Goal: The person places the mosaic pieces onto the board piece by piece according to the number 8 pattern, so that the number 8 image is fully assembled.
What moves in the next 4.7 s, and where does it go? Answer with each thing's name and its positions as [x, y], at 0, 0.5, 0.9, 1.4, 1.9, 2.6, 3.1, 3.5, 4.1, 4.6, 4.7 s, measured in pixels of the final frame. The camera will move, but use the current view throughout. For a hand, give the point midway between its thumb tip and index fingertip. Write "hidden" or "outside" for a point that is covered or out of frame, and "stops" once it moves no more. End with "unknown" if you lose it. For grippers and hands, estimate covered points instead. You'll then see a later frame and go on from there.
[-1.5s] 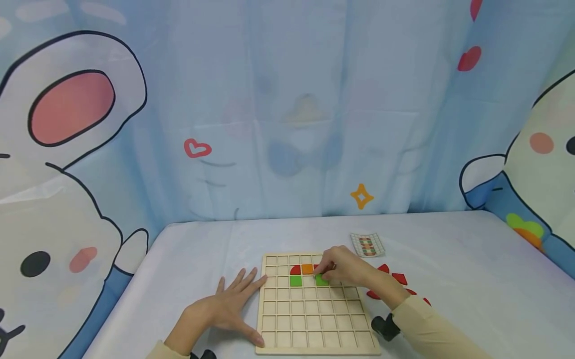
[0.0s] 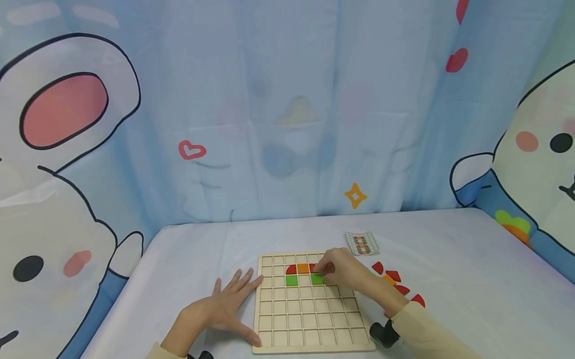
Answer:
orange square tile: [391, 313] [391, 313] [391, 313] [392, 312] [392, 312] [392, 312] [391, 313] [357, 289] [310, 287] [306, 290] [306, 290]
right hand: [334, 274] [375, 296] [395, 310] [400, 310] [400, 308] [400, 308] [398, 306] [366, 287] [322, 281] [317, 284] [317, 284]

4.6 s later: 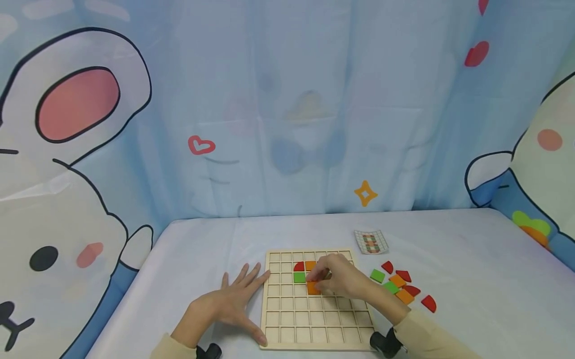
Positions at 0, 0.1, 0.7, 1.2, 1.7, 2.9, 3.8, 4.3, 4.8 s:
red quarter-circle tile: [438, 343] [438, 343] [438, 343] [438, 343] [438, 343] [438, 343] [440, 345] [444, 347] [447, 353]
right hand: [325, 282] [325, 283] [324, 283] [325, 284] [325, 284] [420, 336] [441, 343] [443, 342] [449, 348]

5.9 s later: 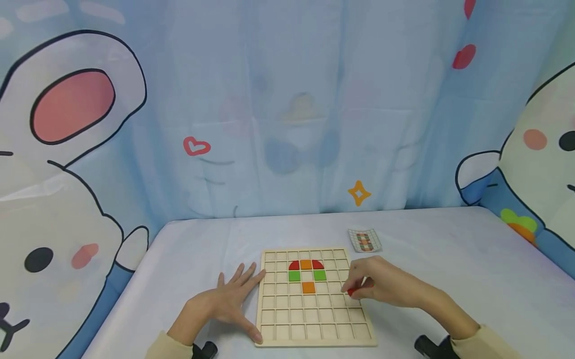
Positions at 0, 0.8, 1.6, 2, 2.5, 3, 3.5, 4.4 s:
red quarter-circle tile: [353, 291] [297, 283] stops
right hand: [360, 293] [308, 279] [306, 281] [306, 281] [306, 280] [308, 281] [310, 284] [418, 291]

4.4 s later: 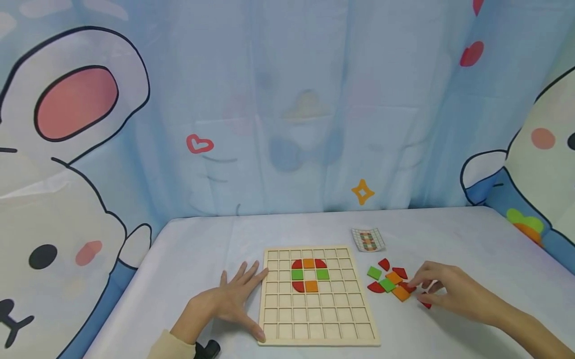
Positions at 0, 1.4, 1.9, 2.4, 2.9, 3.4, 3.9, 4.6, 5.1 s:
red quarter-circle tile: [426, 300] [423, 294] [406, 291] [351, 283] [324, 284] stops
right hand: [422, 291] [429, 292] [414, 289] [362, 280] [338, 277] stops

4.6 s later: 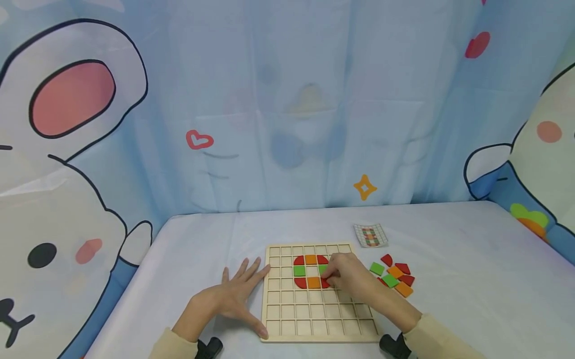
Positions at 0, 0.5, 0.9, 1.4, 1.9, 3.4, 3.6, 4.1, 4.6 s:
orange square tile: [404, 289] [404, 289] [403, 289] [402, 289] [402, 289] [399, 292] [382, 290] [326, 290] [315, 293]
right hand: [338, 277] [341, 276] [378, 274] [412, 286] [414, 285] [408, 289] [391, 287] [338, 283] [326, 286]

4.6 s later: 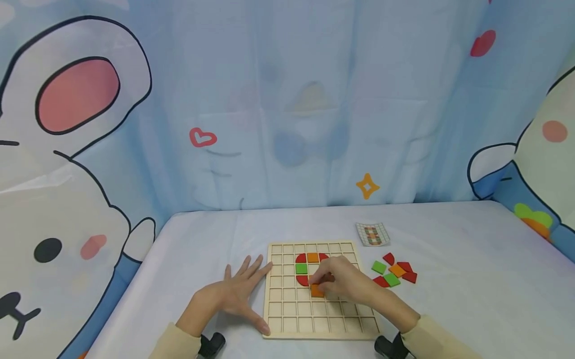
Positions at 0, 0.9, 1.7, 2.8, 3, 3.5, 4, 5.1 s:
red quarter-circle tile: [410, 277] [410, 277] [410, 277] [410, 278] [410, 277] [415, 281] [418, 285] [335, 287]
right hand: [328, 284] [326, 287] [329, 289] [422, 276] [420, 274] [424, 279] [426, 281] [345, 283]

